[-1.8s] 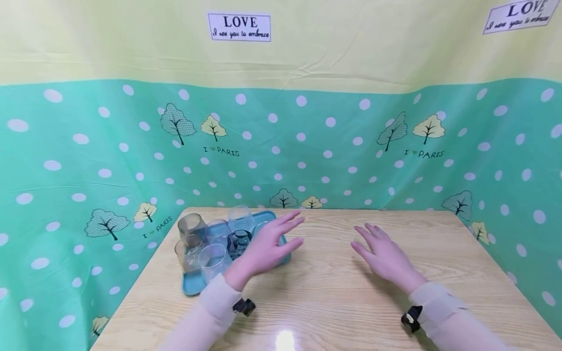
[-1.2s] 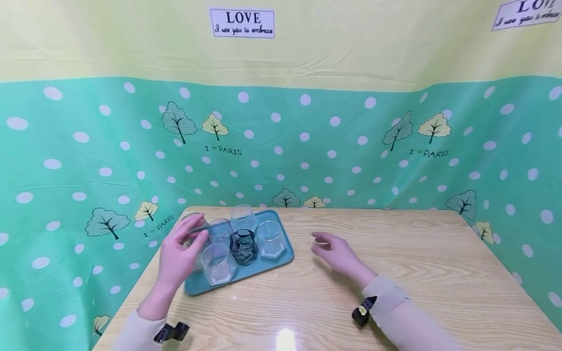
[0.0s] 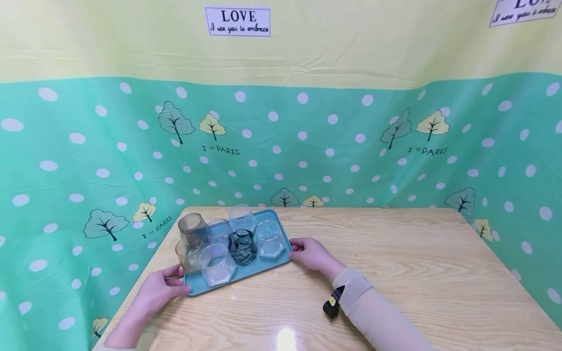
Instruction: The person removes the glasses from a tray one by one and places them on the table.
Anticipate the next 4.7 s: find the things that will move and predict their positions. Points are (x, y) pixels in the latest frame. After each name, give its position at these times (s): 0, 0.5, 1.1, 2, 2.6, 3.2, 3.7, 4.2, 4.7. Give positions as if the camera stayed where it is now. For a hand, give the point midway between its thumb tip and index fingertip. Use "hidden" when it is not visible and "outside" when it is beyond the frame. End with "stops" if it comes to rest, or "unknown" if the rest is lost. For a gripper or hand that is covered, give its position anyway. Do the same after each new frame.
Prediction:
blue plastic tray: (236, 253) (237, 253) (239, 253) (267, 242) stops
clear hexagonal glass: (269, 240) (269, 240) (272, 240) (298, 240) stops
dark faceted glass: (242, 247) (242, 246) (245, 247) (271, 239) (275, 237) stops
clear hexagonal glass: (241, 218) (241, 219) (244, 218) (277, 212) (281, 209) stops
clear hexagonal glass: (217, 265) (216, 265) (219, 264) (245, 248) (249, 244) stops
smoky grey glass: (193, 229) (193, 230) (196, 228) (234, 211) (239, 208) stops
amber tinted glass: (188, 255) (187, 256) (191, 254) (224, 234) (230, 229) stops
pale purple glass: (219, 233) (218, 234) (221, 232) (254, 219) (258, 217) stops
left hand: (179, 278) (181, 282) (183, 282) (212, 261) (217, 256) stops
right hand: (286, 249) (285, 249) (288, 251) (314, 253) (318, 252) (318, 252) (306, 234) (299, 234) (299, 234)

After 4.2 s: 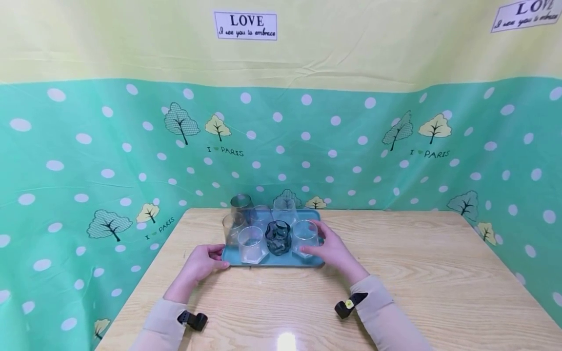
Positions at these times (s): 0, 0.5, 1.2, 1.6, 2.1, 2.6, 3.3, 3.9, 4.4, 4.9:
clear hexagonal glass: (305, 239) (305, 239) (306, 239) (307, 239) (326, 226) (345, 216) (339, 212) stops
right hand: (302, 235) (303, 235) (303, 235) (305, 235) (324, 222) (346, 212) (340, 206) stops

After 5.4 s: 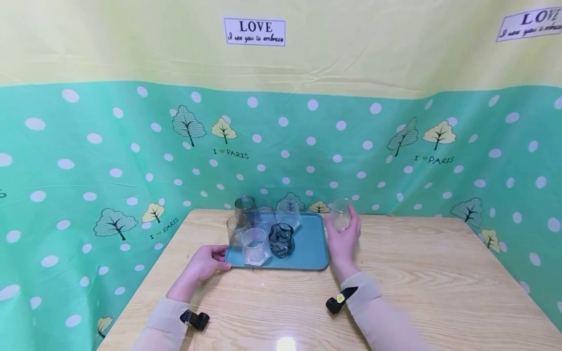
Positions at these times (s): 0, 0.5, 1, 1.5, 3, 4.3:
dark faceted glass: (282, 240) (282, 240) (283, 239) (281, 240) (288, 238) (368, 235)
right hand: (335, 211) (288, 232) (281, 237) (281, 238) (287, 237) (371, 235)

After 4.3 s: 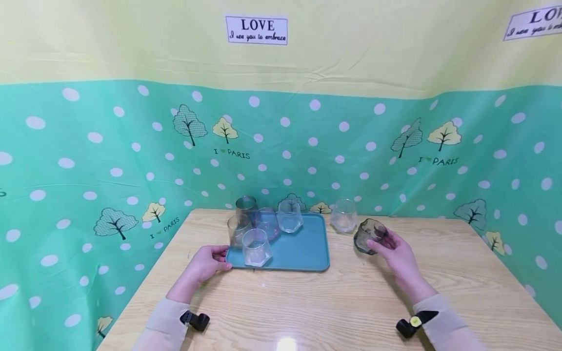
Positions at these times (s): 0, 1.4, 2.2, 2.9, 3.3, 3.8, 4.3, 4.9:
dark faceted glass: (371, 237) (375, 220) stops
right hand: (374, 236) (378, 220) (378, 221) (378, 221) (378, 222) (386, 219) (392, 218) (338, 224)

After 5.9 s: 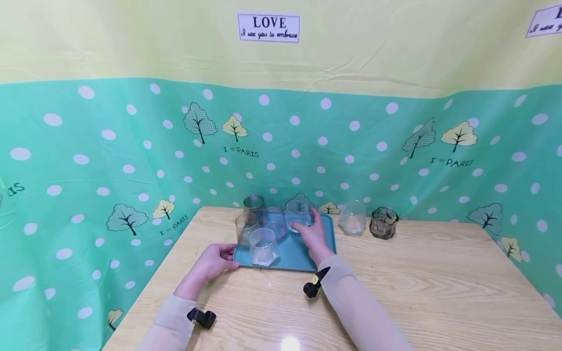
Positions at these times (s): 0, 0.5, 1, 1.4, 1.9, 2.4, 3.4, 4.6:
clear hexagonal glass: (298, 216) (297, 217) (298, 217) (298, 217) (301, 221) (314, 226) (393, 249) (421, 228)
right hand: (300, 216) (296, 215) (296, 216) (297, 217) (299, 220) (312, 223) (396, 245) (426, 223)

